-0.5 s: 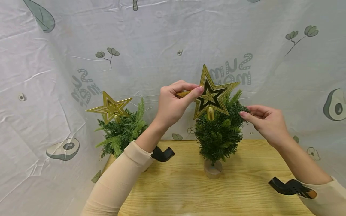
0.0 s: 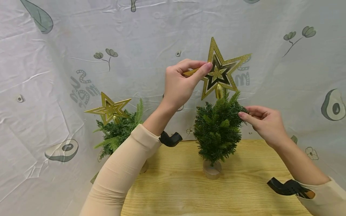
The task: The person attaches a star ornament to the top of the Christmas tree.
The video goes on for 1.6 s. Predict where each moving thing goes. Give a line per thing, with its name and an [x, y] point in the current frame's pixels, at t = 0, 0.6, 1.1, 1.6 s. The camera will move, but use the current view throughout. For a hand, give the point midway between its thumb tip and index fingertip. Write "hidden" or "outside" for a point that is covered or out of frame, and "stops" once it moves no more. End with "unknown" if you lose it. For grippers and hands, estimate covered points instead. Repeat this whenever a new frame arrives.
gold star tree topper: [217, 73] [225, 60] [229, 69] [229, 72]
left hand: [213, 67] [222, 53] [227, 61] [228, 66]

